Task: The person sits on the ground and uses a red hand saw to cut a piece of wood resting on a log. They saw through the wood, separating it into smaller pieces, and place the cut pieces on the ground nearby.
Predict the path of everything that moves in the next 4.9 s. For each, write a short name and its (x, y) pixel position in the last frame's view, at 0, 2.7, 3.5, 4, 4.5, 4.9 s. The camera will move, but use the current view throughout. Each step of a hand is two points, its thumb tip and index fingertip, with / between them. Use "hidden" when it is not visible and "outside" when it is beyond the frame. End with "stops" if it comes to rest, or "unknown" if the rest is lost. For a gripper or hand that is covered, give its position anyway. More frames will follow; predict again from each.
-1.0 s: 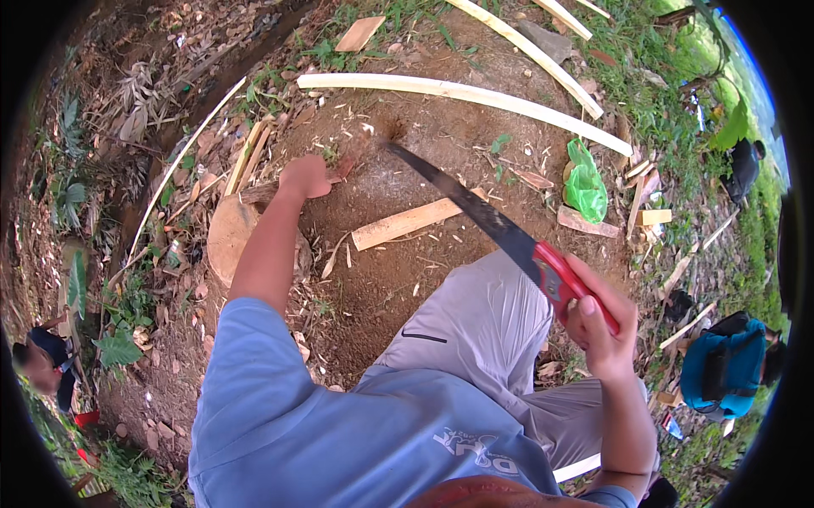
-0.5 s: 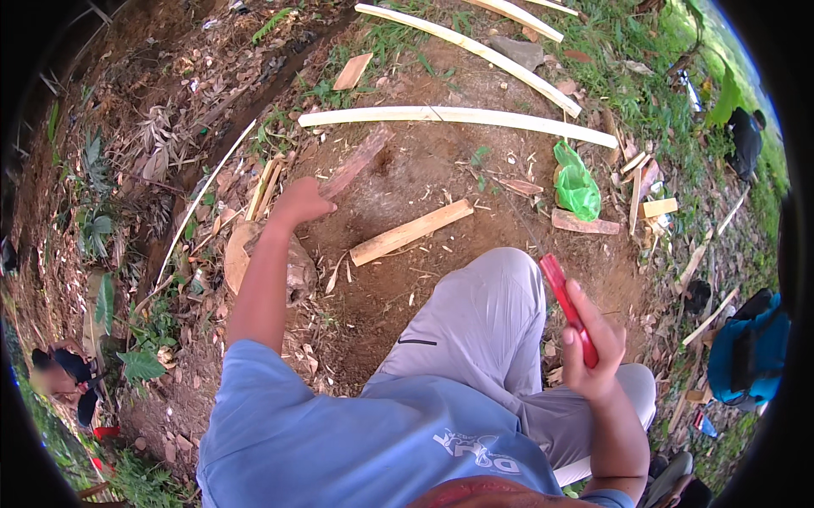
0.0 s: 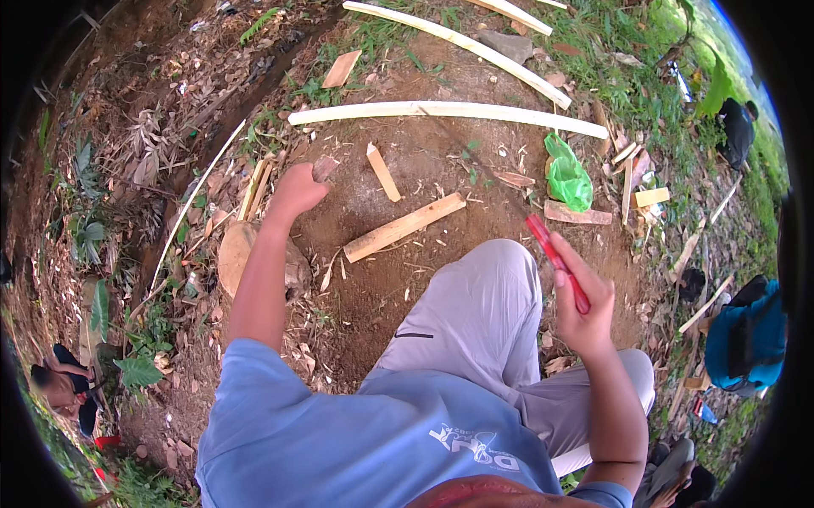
red-handled hand saw: (524, 213) (560, 227) (549, 238) (550, 240) (555, 243) (571, 233)
reddish bark-faced wood slat: (320, 171) (354, 220) (354, 220) (354, 220) (365, 215) (377, 202)
short pale wood piece: (383, 173) (383, 173) (373, 269) (351, 207) (354, 204) (361, 189)
right hand: (557, 273)/(557, 234) (584, 267)/(586, 239) (573, 277)/(573, 250) (568, 279)/(570, 250) (564, 278)/(566, 251) (586, 267)/(586, 244)

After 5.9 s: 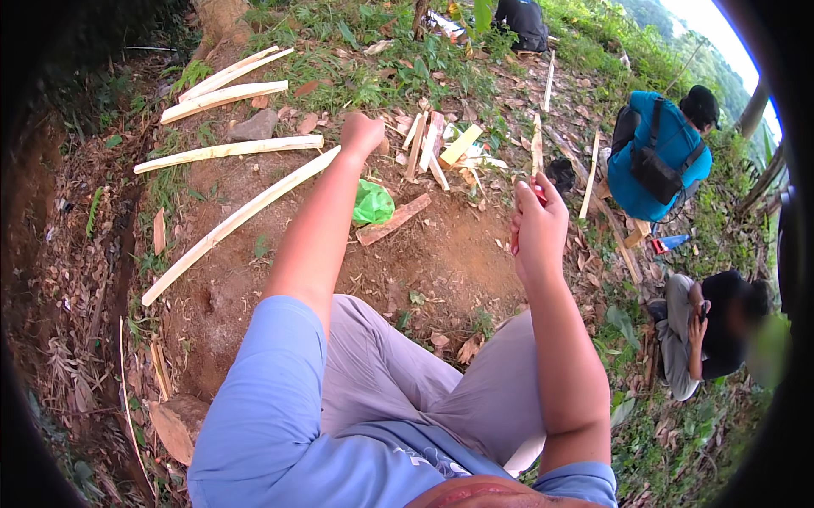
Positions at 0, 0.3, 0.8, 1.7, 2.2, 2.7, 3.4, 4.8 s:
red-handled hand saw: (535, 190) (512, 188) (455, 217) (440, 220) (452, 221) (396, 216) (390, 224) (164, 357)
reddish bark-faced wood slat: (390, 194) (425, 153) stops
longer pale wood slat with dark bark side: (239, 347) (240, 345) (242, 342) (166, 379) (182, 383) (183, 381) (181, 371) (170, 379)
left hand: (382, 123)/(365, 131) (339, 220)/(321, 204) (254, 358)/(241, 347) (183, 387)/(174, 387) (202, 388)/(188, 384) (205, 386)/(192, 387) (200, 382)/(189, 381) (199, 382)/(198, 385)
right hand: (515, 184)/(524, 174) (501, 184)/(506, 171) (472, 195)/(467, 183) (466, 197)/(460, 186) (471, 195)/(464, 189) (436, 218)/(430, 197) (425, 228)/(422, 205) (177, 352)/(174, 345)

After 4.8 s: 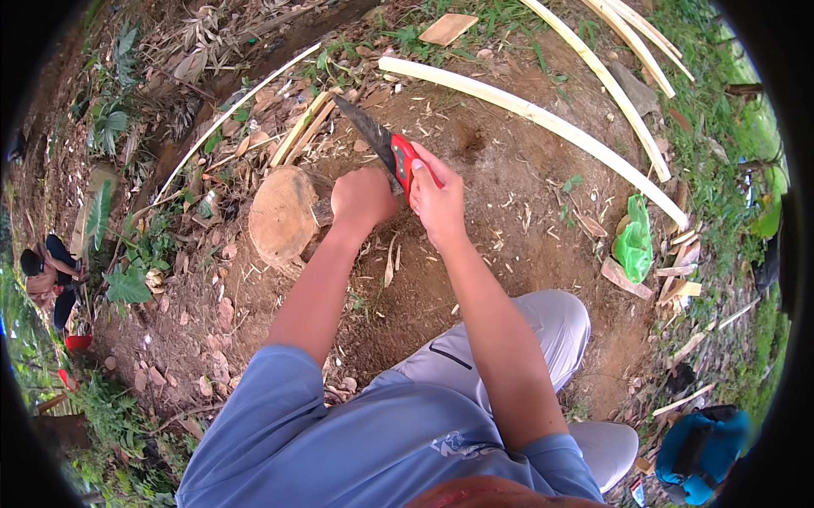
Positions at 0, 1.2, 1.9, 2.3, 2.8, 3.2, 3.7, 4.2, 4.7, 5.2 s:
red-handled hand saw: (388, 146) (471, 266) (419, 185) (386, 147) (414, 176) (477, 260) (401, 162) (458, 241) (426, 190) (430, 202)
right hand: (415, 163)/(411, 149) (533, 315)/(521, 282) (452, 223)/(446, 202) (416, 173)/(411, 157) (453, 209)/(446, 193) (530, 307)/(519, 278) (438, 198)/(433, 181) (503, 287)/(495, 261) (470, 228)/(462, 206) (472, 241)/(464, 219)

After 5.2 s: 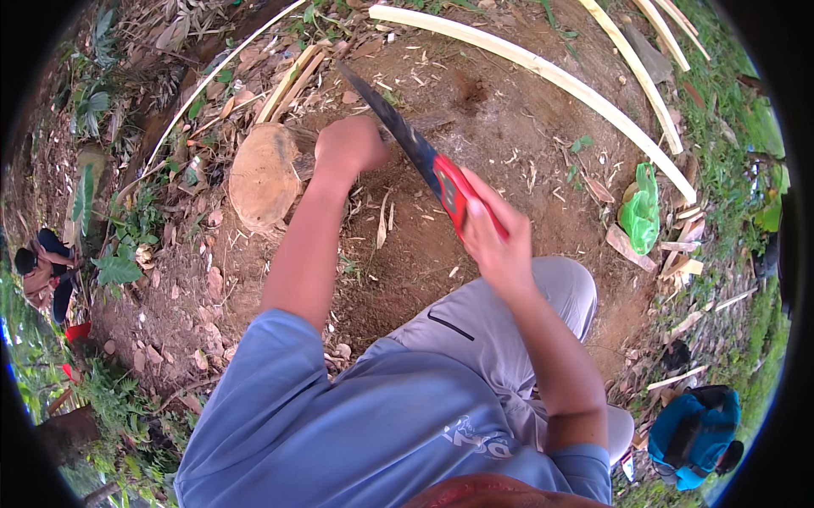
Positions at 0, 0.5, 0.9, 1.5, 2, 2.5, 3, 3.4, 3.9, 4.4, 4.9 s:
red-handled hand saw: (425, 157) (425, 174) (487, 248) (615, 316) (633, 320) (626, 311) (622, 295) (622, 308) (608, 309) (446, 145) (369, 93)
longer pale wood slat with dark bark side: (384, 136) (379, 132) (384, 131) (392, 137) (376, 147) (376, 147) (376, 147) (376, 147) (362, 139) stops
round log stump: (273, 178) (273, 178) (273, 178) (273, 178) (273, 178) (288, 185) (295, 198) (301, 202) stops
left hand: (375, 151)/(365, 146) (369, 148)/(359, 144) (373, 148)/(361, 147) (382, 152)/(370, 115) (231, 72)/(224, 51) (230, 142)/(240, 143) (236, 187)/(254, 174) (322, 148)/(302, 126) (345, 160)/(330, 144) (345, 153)/(334, 141) (350, 154)/(338, 146)
right hand: (472, 201)/(463, 176) (470, 230)/(465, 198) (545, 333)/(541, 296) (620, 422)/(629, 383) (632, 418)/(645, 385) (635, 405)/(646, 372) (640, 390)/(649, 355) (627, 408)/(640, 373) (615, 407)/(627, 365) (494, 204)/(495, 165) (398, 118)/(397, 102)

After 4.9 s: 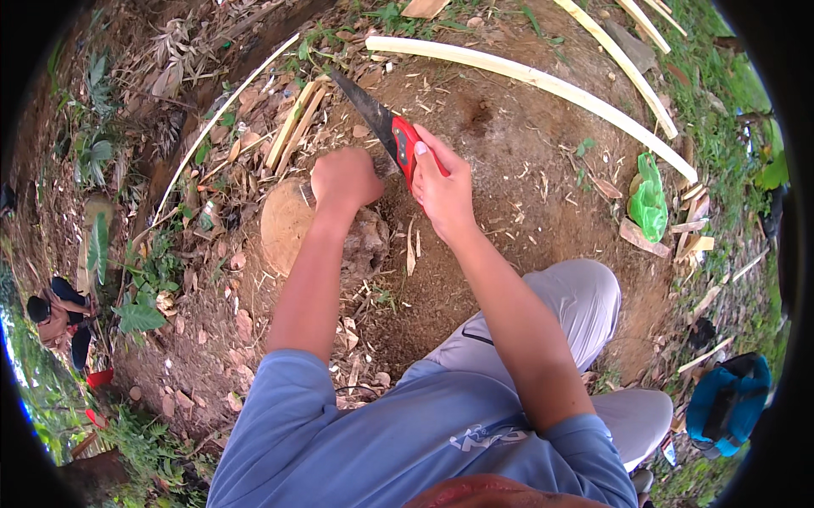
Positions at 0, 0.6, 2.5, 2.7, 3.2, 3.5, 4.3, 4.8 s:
red-handled hand saw: (384, 124) (485, 240) (475, 235) (477, 233) (459, 223) (393, 136) (403, 142) (476, 266)
right hand: (415, 147)/(411, 131) (551, 276)/(533, 248) (528, 285)/(519, 258) (531, 282)/(520, 256) (510, 267)/(500, 238) (423, 165)/(419, 148) (444, 178)/(437, 159) (524, 323)/(518, 290)

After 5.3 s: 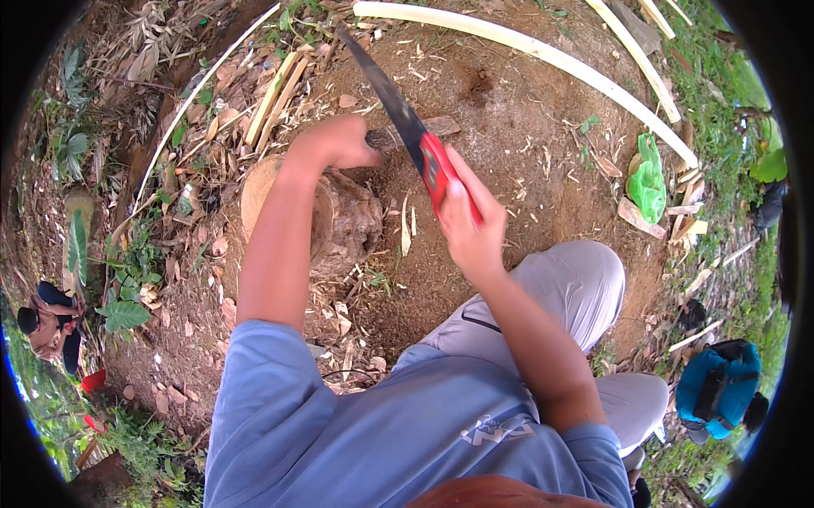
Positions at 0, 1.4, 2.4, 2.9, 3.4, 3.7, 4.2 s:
red-handled hand saw: (413, 132) (424, 159) (478, 227) (447, 190) (390, 99) (476, 239) (393, 113)
right hand: (456, 190)/(452, 162) (473, 205)/(464, 175) (534, 283)/(522, 247) (502, 246)/(491, 213) (430, 137)/(427, 114) (532, 296)/(522, 260) (439, 128)/(429, 117)

